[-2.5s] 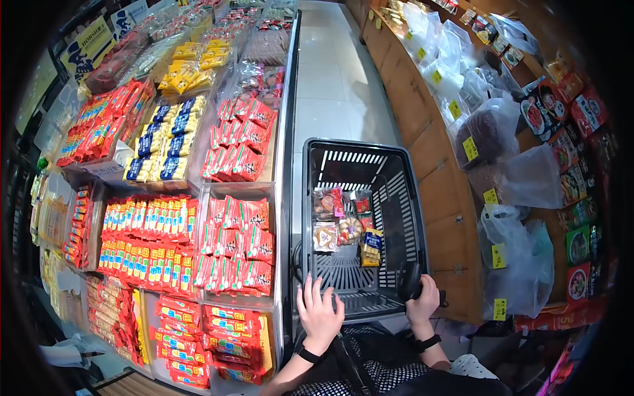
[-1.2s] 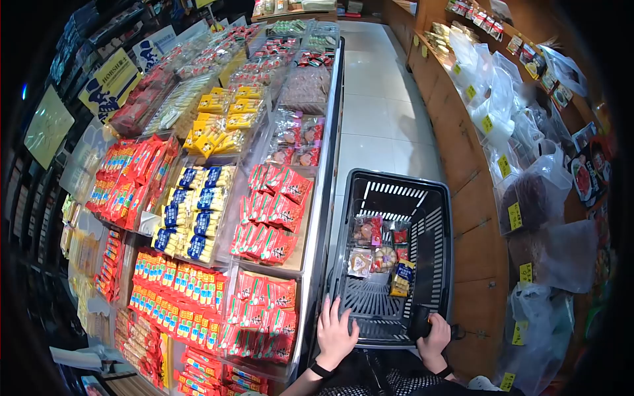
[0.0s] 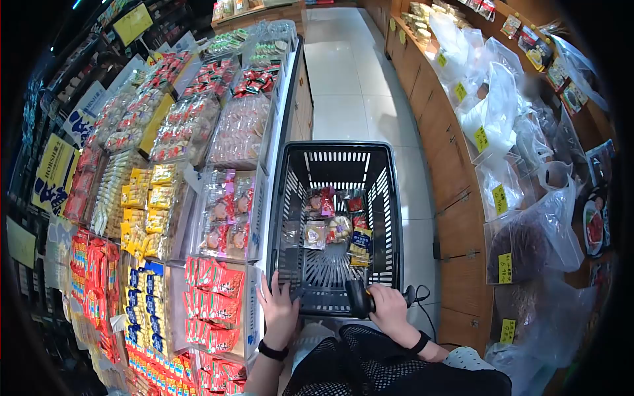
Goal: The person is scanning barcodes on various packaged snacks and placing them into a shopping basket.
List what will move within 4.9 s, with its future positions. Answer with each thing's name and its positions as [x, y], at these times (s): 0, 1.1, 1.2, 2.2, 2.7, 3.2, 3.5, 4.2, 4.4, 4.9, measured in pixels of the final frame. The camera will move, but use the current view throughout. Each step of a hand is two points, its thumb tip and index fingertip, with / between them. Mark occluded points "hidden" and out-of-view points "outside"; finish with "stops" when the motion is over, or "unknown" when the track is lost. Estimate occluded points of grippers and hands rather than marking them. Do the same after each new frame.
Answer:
black handheld barcode scanner: [361, 298] [391, 282] [395, 281] [295, 324] [302, 300] [405, 291] [438, 305] [437, 292] [416, 285] [309, 317]
blue and yellow snack pack: [362, 240] [296, 238] [271, 261] [157, 332] [151, 333] [153, 338] stops
blue and yellow snack pack: hidden [355, 254] [355, 254] [355, 254] [355, 254] [355, 254] [362, 238] [362, 239] [334, 235] [251, 311]
left hand: [297, 294]/[289, 281] [315, 265]/[308, 221] [293, 286]/[279, 234] [161, 334]/[151, 333] [151, 331]/[141, 342] [356, 269]/[348, 249] [369, 254]/[358, 235] [371, 241]/[355, 226] [344, 259]/[348, 224] [260, 333]/[239, 297]
right hand: [372, 306]/[371, 286] [388, 284]/[401, 272] [388, 285]/[403, 272] [296, 342]/[293, 325] [301, 319]/[302, 303] [392, 306]/[392, 290] [432, 312]/[428, 302] [431, 304]/[428, 288] [411, 311]/[406, 285] [326, 336]/[312, 328]

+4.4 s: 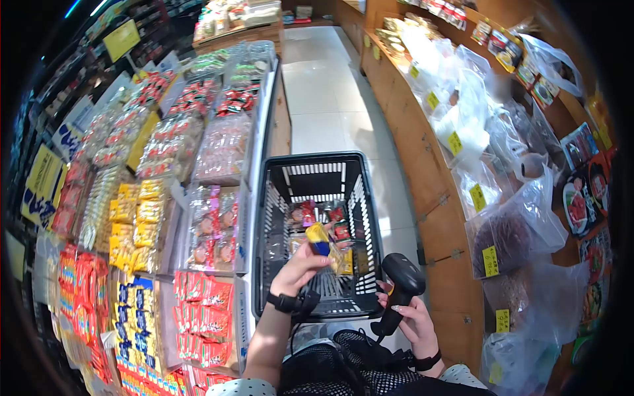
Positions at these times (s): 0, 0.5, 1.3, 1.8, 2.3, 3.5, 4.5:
black handheld barcode scanner: [402, 280] [300, 317] [295, 309] [364, 274] [396, 278] [320, 288] [322, 276]
blue and yellow snack pack: [318, 240] [244, 315] [147, 353] [145, 347] stops
yellow snack pack: [343, 261] [343, 261] [343, 261] [343, 261] [343, 256] [274, 279] [133, 235]
left hand: [329, 260]/[331, 228] [253, 337]/[230, 301] [145, 363]/[139, 373] [188, 286]/[175, 277] [351, 262]/[337, 249] [281, 295]/[259, 263] [143, 225]/[115, 228]
right hand: [400, 305]/[392, 282] [319, 333]/[304, 328] [308, 317]/[293, 318] [373, 280]/[360, 278] [402, 288]/[392, 283] [338, 302]/[321, 305] [335, 289]/[319, 286]

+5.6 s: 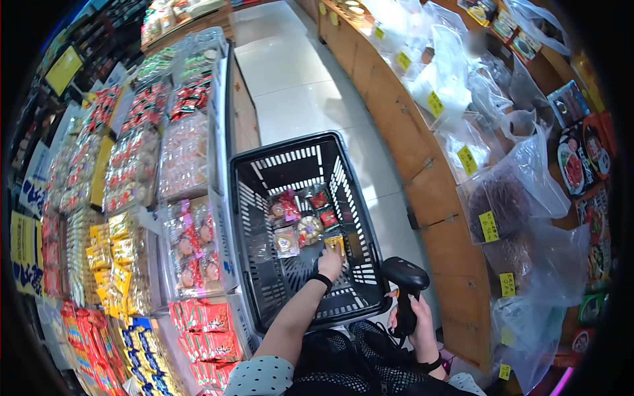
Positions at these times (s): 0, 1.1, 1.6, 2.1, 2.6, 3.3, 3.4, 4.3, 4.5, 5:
black shopping basket: [305, 230] [305, 230] [305, 230] [305, 230] [305, 230] [308, 233] [308, 233] [293, 186] [286, 163] [282, 139]
black handheld barcode scanner: [406, 279] [395, 292] [294, 339] [280, 337] [316, 310] [355, 288] [352, 288] [329, 223] [320, 183] [312, 149]
yellow snack pack: [335, 246] [313, 250] [237, 330] [133, 327] [118, 262] stops
left hand: [342, 255]/[335, 241] [316, 272]/[312, 239] [248, 344]/[218, 321] [134, 334]/[123, 328] [119, 258]/[93, 267] [260, 314]/[241, 299] [258, 313]/[240, 299] [241, 250]/[224, 232] [238, 218]/[223, 200] [244, 180]/[235, 168]
right hand: [413, 296]/[396, 290] [406, 309]/[392, 300] [317, 357]/[302, 342] [297, 356]/[286, 340] [330, 328]/[319, 316] [354, 302]/[353, 295] [353, 302]/[352, 295] [328, 236]/[327, 233] [320, 196]/[320, 192] [317, 159]/[316, 152]

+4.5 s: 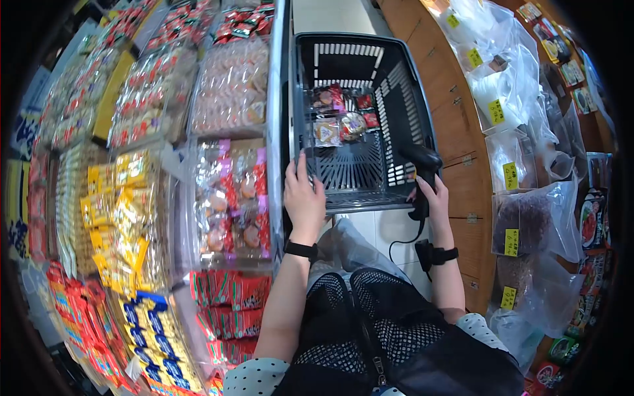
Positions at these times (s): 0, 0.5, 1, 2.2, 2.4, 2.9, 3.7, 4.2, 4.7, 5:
black shopping basket: [361, 123] [355, 95] stops
black handheld barcode scanner: [421, 162] [412, 121] [415, 105] [426, 109] [424, 113] [411, 125] [431, 117] [434, 112] [436, 107] [434, 105]
clear-wrapped triangular pastry: [326, 133] [326, 133] [317, 116] [348, 127] [345, 136] [341, 135] [303, 133] [225, 106] [235, 108] [233, 112]
left hand: [314, 176]/[301, 150] [327, 132]/[318, 114] [357, 86]/[342, 76] [386, 94]/[385, 97] [377, 108]/[377, 111] [358, 116]/[358, 116] [290, 95]/[290, 87] [242, 82]/[233, 85] [267, 81]/[255, 93] [319, 55]/[297, 46]
right hand: [420, 176]/[416, 171] [420, 135]/[415, 126] [426, 118]/[419, 115] [439, 129]/[430, 119] [437, 132]/[428, 122] [427, 148]/[419, 136] [434, 127]/[427, 123] [438, 125]/[431, 120] [441, 120]/[434, 115] [439, 119]/[432, 114]

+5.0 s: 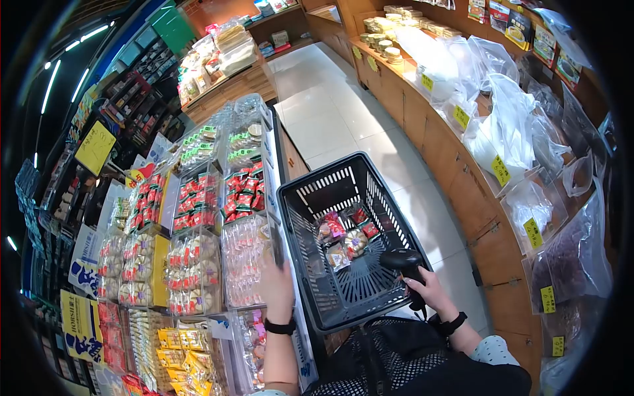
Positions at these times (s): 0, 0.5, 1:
left hand: [291, 262]/[274, 256] [356, 268]/[339, 248] [339, 251]/[336, 247]

